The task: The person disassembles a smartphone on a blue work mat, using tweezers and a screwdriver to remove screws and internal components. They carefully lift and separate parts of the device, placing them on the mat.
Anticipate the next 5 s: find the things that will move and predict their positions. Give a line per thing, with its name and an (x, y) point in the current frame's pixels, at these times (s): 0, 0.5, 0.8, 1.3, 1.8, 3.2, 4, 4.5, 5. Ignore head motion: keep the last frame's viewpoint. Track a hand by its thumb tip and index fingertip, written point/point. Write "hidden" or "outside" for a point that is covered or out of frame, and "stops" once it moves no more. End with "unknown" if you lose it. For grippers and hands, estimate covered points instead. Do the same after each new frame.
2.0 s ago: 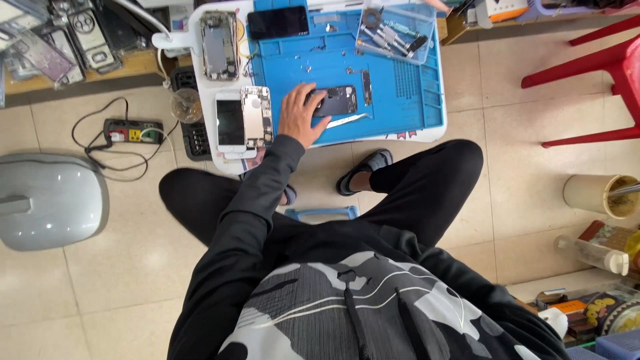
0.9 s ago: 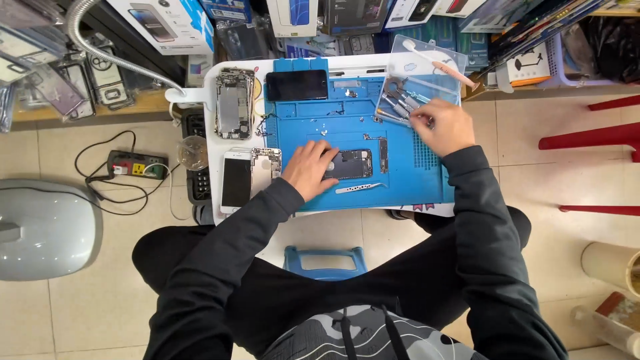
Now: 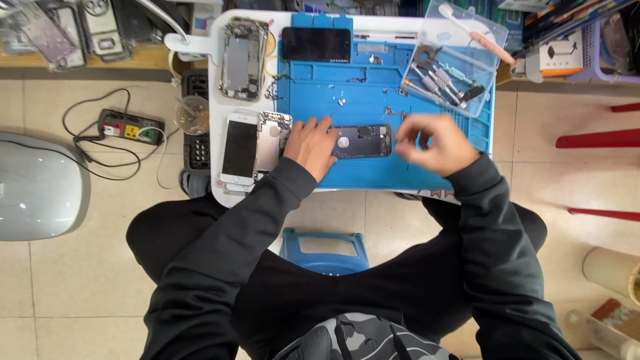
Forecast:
curved metal tweezers: (391, 126) (423, 72) (434, 69) (416, 97) (419, 101) (372, 128) (353, 131) stops
left hand: (334, 157)/(332, 135) (329, 155)/(330, 134) (331, 157)/(331, 133) (280, 88)/(264, 84) (254, 89)/(258, 93) (327, 137)/(326, 139) (328, 154)/(327, 147) (331, 157)/(327, 152) (335, 157)/(325, 154)
right hand: (397, 144)/(395, 141) (404, 93)/(406, 91) (420, 79)/(416, 81) (410, 93)/(400, 94) (411, 96)/(402, 97) (359, 145)/(360, 147) (347, 157)/(344, 152) stops

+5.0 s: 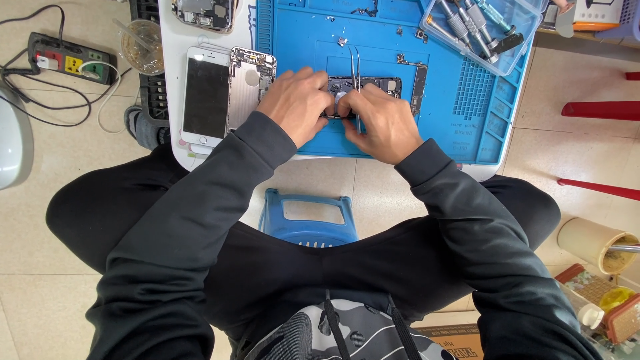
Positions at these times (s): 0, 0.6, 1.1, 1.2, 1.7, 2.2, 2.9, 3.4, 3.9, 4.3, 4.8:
curved metal tweezers: (356, 84) (355, 85) (356, 86) (356, 86) (358, 90) (356, 93) (354, 90) (353, 91) (444, 57) (482, 101) (465, 105)
left hand: (332, 117)/(320, 113) (324, 114)/(325, 114) (326, 112)/(324, 112) (327, 114)/(325, 111) (320, 106)/(318, 116) (330, 115)/(333, 116) (329, 117)/(331, 114) (330, 118)/(322, 118) (331, 116)/(333, 112) (329, 119)/(345, 64) (319, 100)/(354, 85)
right hand: (349, 119)/(345, 114) (351, 114)/(345, 114) (351, 116)/(345, 115) (352, 116)/(346, 115) (354, 115)/(347, 117) (357, 114)/(347, 119) (354, 114)/(347, 118) (351, 114)/(342, 115) (442, 78)/(428, 61) (485, 101)/(489, 98) (472, 88)/(469, 89)

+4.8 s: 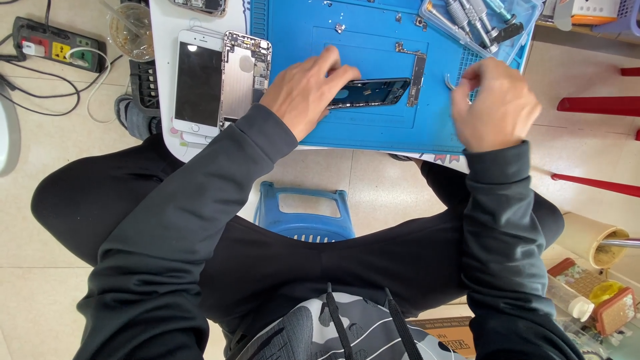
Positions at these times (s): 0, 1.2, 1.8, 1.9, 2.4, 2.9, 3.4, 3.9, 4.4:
black phone housing: (367, 93) (367, 86) (378, 84) (379, 85) (385, 82) (389, 80) (392, 74) (392, 76) (394, 70)
left hand: (316, 90)/(352, 75) (331, 84)/(347, 58) (347, 74)/(359, 53) (348, 73)/(360, 55) (349, 71)/(363, 50) (354, 71)/(368, 50) (352, 65)/(365, 43) (354, 69)/(367, 44) (362, 97)/(367, 46)
right hand: (471, 81)/(468, 81) (339, 108)/(341, 110) (352, 100)/(353, 112) (351, 101)/(352, 112) (354, 96)/(356, 111) (361, 96)/(357, 108) (358, 94)/(368, 97) (361, 91)/(366, 102) (365, 88)/(375, 101)

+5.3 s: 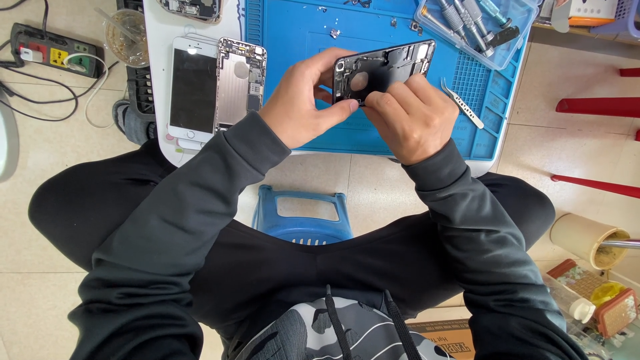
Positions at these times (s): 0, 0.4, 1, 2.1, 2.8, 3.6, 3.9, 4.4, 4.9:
left hand: (359, 102)/(364, 62) (356, 102)/(360, 78) (355, 112)/(362, 30) (348, 95)/(354, 93) (355, 90)/(348, 96) (359, 97)/(354, 87) (349, 88)/(346, 85) (348, 89)/(353, 93) (349, 88)/(345, 81)
right hand: (363, 91)/(373, 102) (363, 88)/(375, 101) (367, 88)/(365, 100) (370, 83)/(374, 98) (372, 82)/(376, 95) (367, 84)/(375, 99) (361, 86)/(380, 90) (380, 78)/(373, 90) (371, 81)/(370, 92)

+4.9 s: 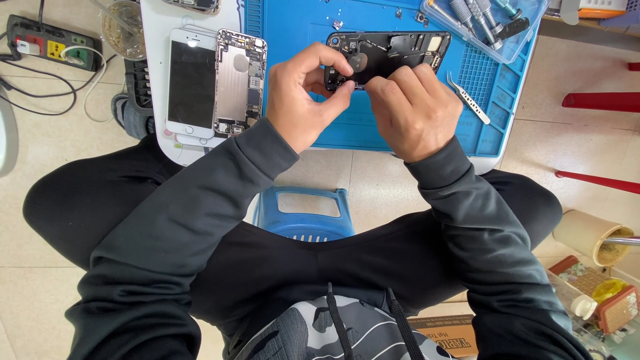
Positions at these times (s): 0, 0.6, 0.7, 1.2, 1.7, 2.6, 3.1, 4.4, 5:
black phone housing: (387, 59) (380, 67) (381, 68) (354, 77) (350, 56) (357, 77) stops
curved metal tweezers: (469, 100) (469, 100) (469, 100) (469, 100) (469, 100) (476, 99) (528, 101) (536, 55) (510, 55)
left hand: (351, 83)/(347, 76) (356, 93)/(363, 74) (352, 92)/(358, 77) (341, 110)/(348, 57) (341, 93)/(337, 41) (330, 89)/(346, 61) (331, 84)/(348, 65) (335, 96)/(341, 75) (333, 94)/(340, 69)
right hand: (374, 75)/(373, 87) (364, 84)/(367, 92) (363, 84)/(367, 93) (359, 96)/(355, 106) (501, 52)/(511, 52) (460, 104)/(481, 103) (487, 88)/(492, 90) (496, 52)/(491, 53) (479, 52)/(478, 52)

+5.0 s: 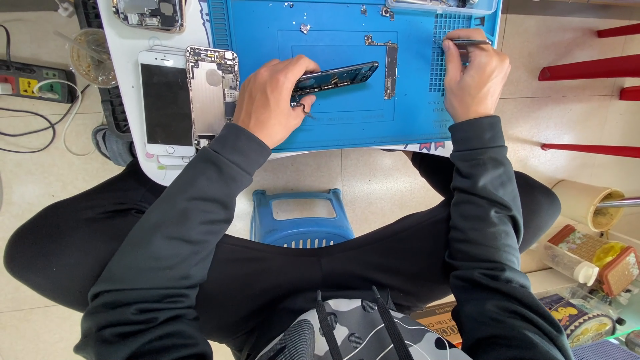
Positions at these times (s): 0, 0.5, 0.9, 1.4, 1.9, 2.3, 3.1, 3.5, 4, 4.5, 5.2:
curved metal tweezers: (467, 42) (467, 41) (429, 62) (360, 86) (353, 87) stops
small black flex cable: (301, 107) (312, 86) hidden hidden hidden hidden hidden hidden hidden hidden hidden
left hand: (311, 97)/(314, 72) (320, 79)/(313, 63) (312, 87)/(313, 63) (310, 93)/(313, 74) stops
right hand: (448, 40)/(447, 40) (448, 38)/(446, 41) (404, 59)/(399, 56) (343, 91)/(340, 96) (338, 91)/(335, 94) (337, 90)/(334, 94) (338, 90)/(336, 95) (336, 92)/(335, 95) (335, 92)/(333, 93) (336, 93)/(333, 92) (337, 92)/(336, 97)

